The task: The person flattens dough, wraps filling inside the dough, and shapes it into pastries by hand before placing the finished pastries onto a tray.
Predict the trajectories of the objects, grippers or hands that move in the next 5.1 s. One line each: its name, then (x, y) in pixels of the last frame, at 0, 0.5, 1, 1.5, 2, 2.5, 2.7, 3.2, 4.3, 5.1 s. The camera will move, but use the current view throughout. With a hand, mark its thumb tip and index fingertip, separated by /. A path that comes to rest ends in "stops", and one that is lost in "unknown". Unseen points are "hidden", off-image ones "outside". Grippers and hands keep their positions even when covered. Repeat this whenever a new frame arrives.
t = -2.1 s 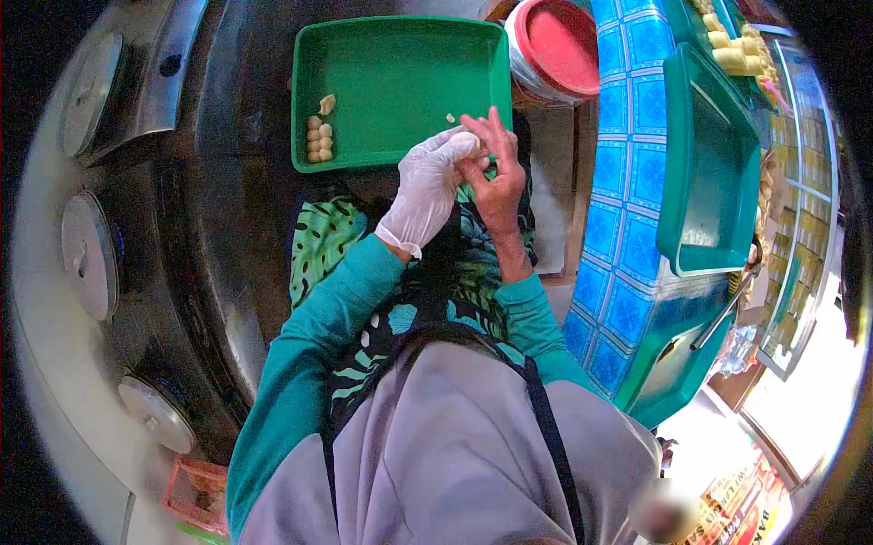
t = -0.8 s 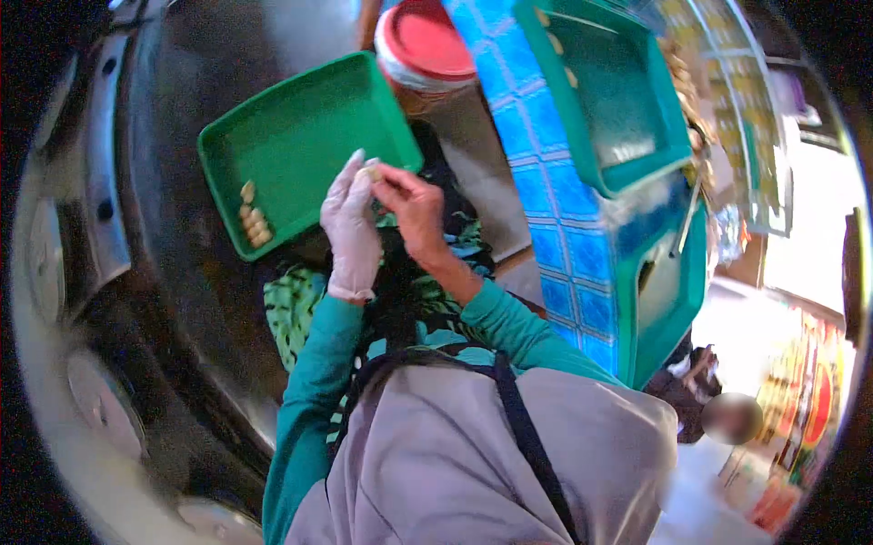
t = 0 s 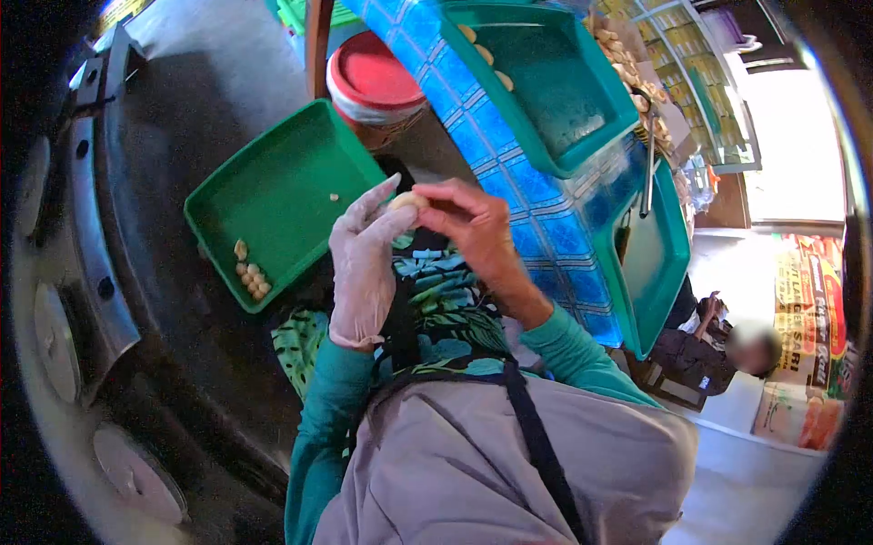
round filled pastry: (406, 204) (396, 198) (399, 205) (405, 201) (400, 201) (400, 207) (401, 207) (396, 193) (375, 192) (370, 189)
left hand: (409, 210)/(398, 181) (388, 202)/(387, 181) (394, 200)/(395, 187) (389, 190)/(400, 180) (397, 199)/(398, 186) (397, 202)/(402, 193) (397, 204)/(400, 196) (386, 190)/(390, 175) (379, 189)/(375, 172) (347, 196)/(360, 174)
right hand: (418, 219)/(417, 192) (426, 201)/(426, 171) (412, 209)/(401, 189) (411, 219)/(405, 182) (414, 216)/(413, 188) (413, 216)/(409, 194) (419, 212)/(412, 194) (404, 197)/(403, 185) (403, 200)/(391, 182) (386, 211)/(392, 164)

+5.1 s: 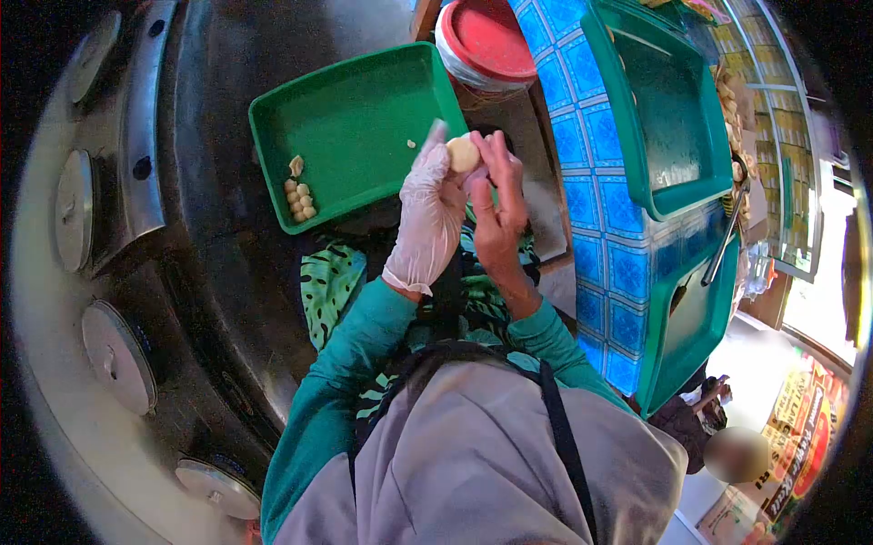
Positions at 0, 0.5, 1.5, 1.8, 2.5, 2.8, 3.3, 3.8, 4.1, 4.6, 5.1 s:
round filled pastry: (462, 153) (467, 163) (626, 124) (626, 128) hidden hidden hidden hidden hidden hidden hidden
pale dough wrapper piece: (296, 165) (296, 165) (296, 165) (296, 165) (296, 165) (296, 165) (294, 170) (383, 138) (381, 139) (376, 140) (371, 142)
left hand: (436, 151)/(455, 133) (465, 156)/(469, 136) (613, 105)/(627, 109) (610, 110)/(630, 115) (234, 244)/(244, 221) (225, 240)/(236, 216) (227, 245)/(234, 223) (381, 174)/(375, 138) (389, 172)/(380, 139) (374, 185)/(372, 172) (378, 180)/(371, 156)
right hand: (472, 181)/(495, 135) (479, 171)/(498, 145) (653, 123)/(670, 85) (658, 132)/(669, 100) (404, 142)/(404, 143) (346, 168)/(345, 170) (295, 172)/(293, 170) (397, 144)/(388, 139) (367, 103)/(346, 85) (353, 110)/(326, 93) (373, 99)/(352, 78)

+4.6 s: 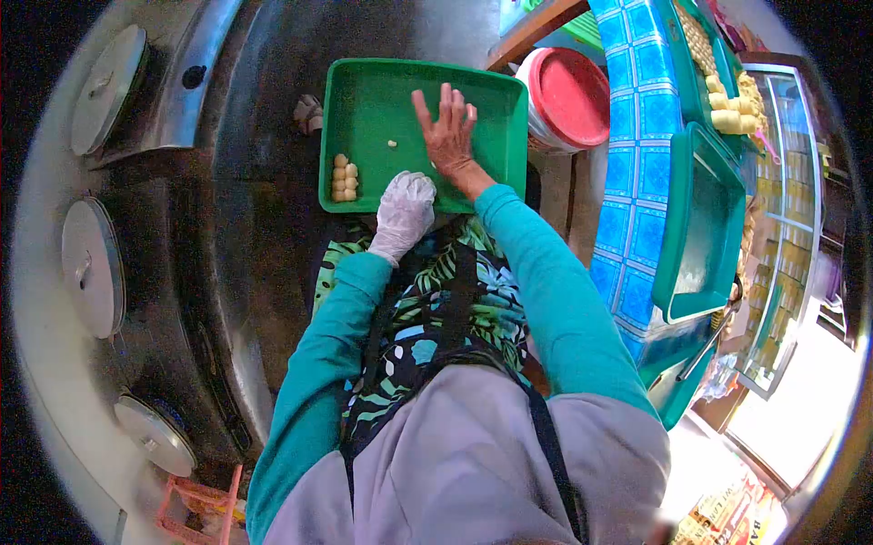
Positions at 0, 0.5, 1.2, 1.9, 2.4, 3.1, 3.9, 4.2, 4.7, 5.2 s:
left hand: (427, 197)/(430, 184) (432, 194)/(436, 169) (456, 198)/(456, 165) (418, 191)/(422, 166) (429, 184)/(425, 149) (468, 188)/(468, 150) (423, 171)/(414, 162) (438, 173)/(426, 175) (444, 166)/(437, 164) (446, 160)/(441, 162)
right hand: (435, 117)/(420, 91) (463, 118)/(456, 90) (480, 136)/(468, 106) (433, 121)/(413, 95) (464, 100)/(455, 72) (505, 125)/(487, 97) (737, 102)/(749, 117) (734, 108)/(745, 115) (742, 113)/(746, 118) (729, 108)/(744, 111)

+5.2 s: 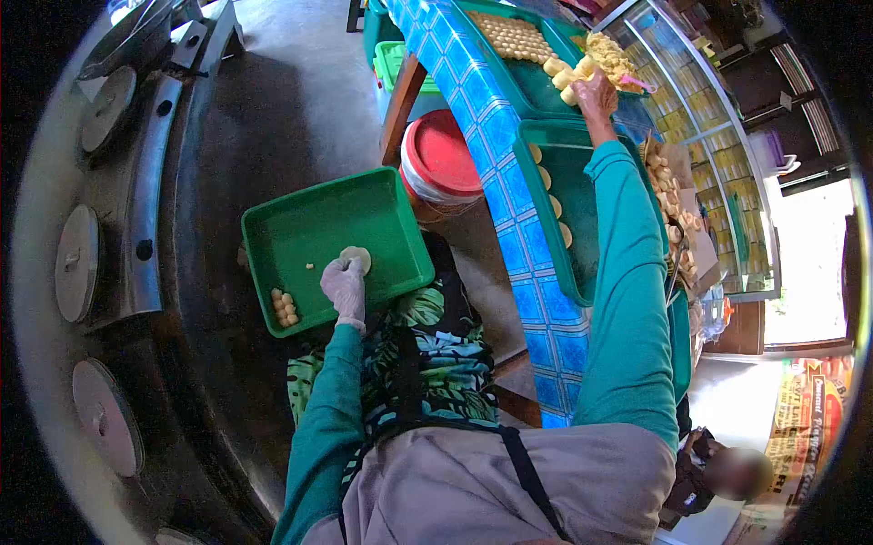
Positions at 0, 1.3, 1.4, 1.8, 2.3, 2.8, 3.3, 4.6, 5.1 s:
pale dough wrapper piece: (355, 260) (350, 260) (350, 259) (351, 258) (352, 258) (354, 253) (353, 260) (371, 293) (367, 293)
yellow filling disc: hidden (358, 251) (359, 256) (358, 257) (356, 259) (357, 254) (355, 258) (373, 289) (369, 288)
left hand: (355, 262)/(353, 265) (348, 267)/(339, 263) (347, 265)/(333, 259) (348, 267)/(334, 258) (339, 275)/(340, 269) (348, 261)/(350, 253) (348, 259)/(352, 252) (369, 285)/(362, 274) (368, 286)/(355, 275)
right hand: (571, 79)/(588, 71) (358, 254)/(356, 238) (359, 263)/(353, 247) (363, 258)/(359, 247) (359, 254)/(354, 246) (360, 249)/(358, 247) (367, 250)/(367, 258) (387, 267)/(376, 271) (382, 272)/(372, 275)

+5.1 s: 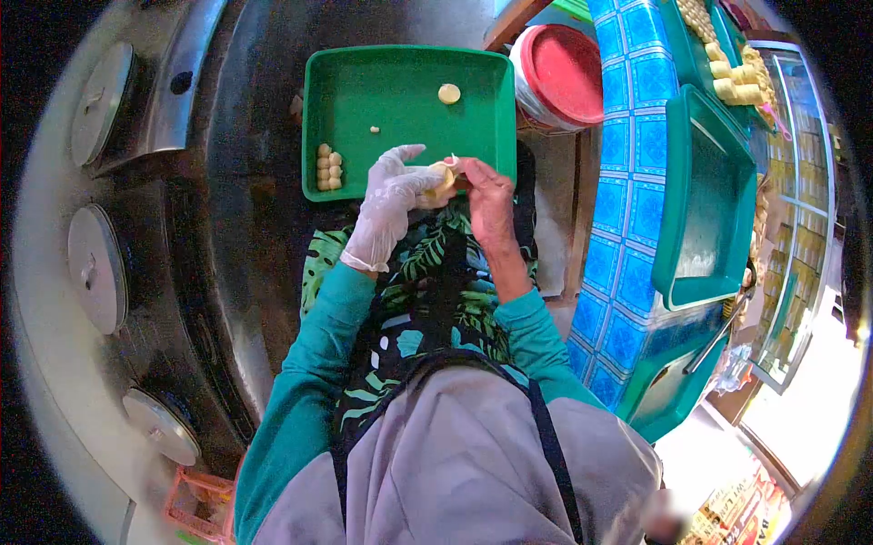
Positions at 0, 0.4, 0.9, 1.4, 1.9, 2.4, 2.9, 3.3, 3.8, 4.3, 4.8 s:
pale dough wrapper piece: (438, 183) (442, 189) (447, 185) (457, 190) (460, 193) (455, 179) (463, 181) (456, 180) (461, 188) (458, 185) (455, 181)
left hand: (445, 175)/(430, 157) (441, 168)/(443, 162) (448, 170)/(452, 154) (460, 176)/(462, 162) (459, 173)/(461, 165) (461, 178)/(463, 161) (451, 169)/(461, 160) (457, 180)/(455, 157) (456, 174)/(463, 167) (459, 176)/(467, 170) (463, 181)/(461, 162)
right hand: (465, 165)/(451, 164) (437, 200)/(452, 168) (457, 194)/(467, 169) (501, 180)/(499, 152) (490, 204)/(500, 159) (475, 198)/(491, 154) (497, 173)/(481, 134) (463, 193)/(477, 155) (469, 192)/(488, 156) (471, 180)/(486, 146) (473, 185)/(487, 151)

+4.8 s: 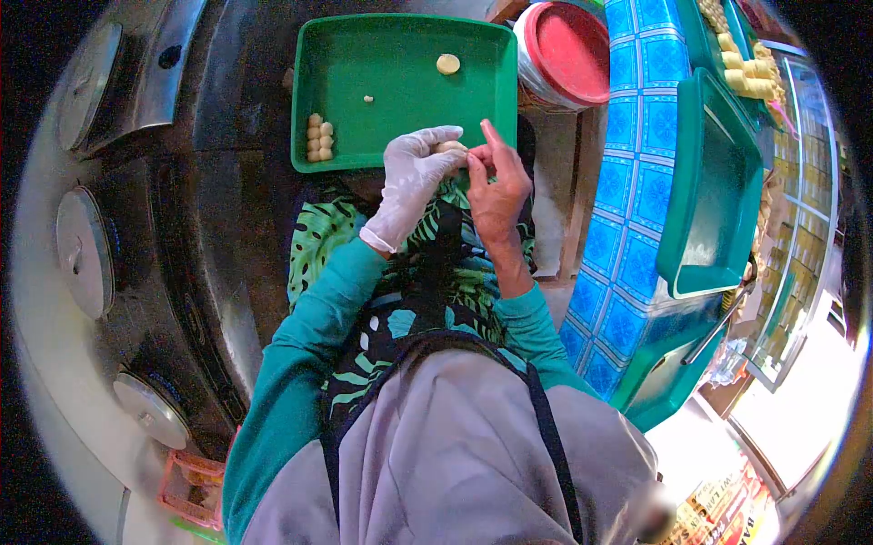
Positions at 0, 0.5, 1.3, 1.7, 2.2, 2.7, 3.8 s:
pale dough wrapper piece: (452, 151) (422, 141) (363, 139) (398, 156) (400, 141) (418, 141) (443, 141)
tiny dough scrap: hidden (467, 117) (419, 72) stops
left hand: (460, 152)/(459, 133) (427, 135)/(427, 122) (358, 134)/(364, 116) (394, 137)/(402, 124) (410, 135)/(410, 114) (379, 111)/(411, 90) (419, 115)/(455, 113)
right hand: (471, 157)/(487, 121) (475, 113)/(488, 93) (405, 105)/(394, 94) (411, 150)/(409, 138) (421, 146)/(415, 127) (478, 140)/(442, 83) (429, 160)/(464, 91)

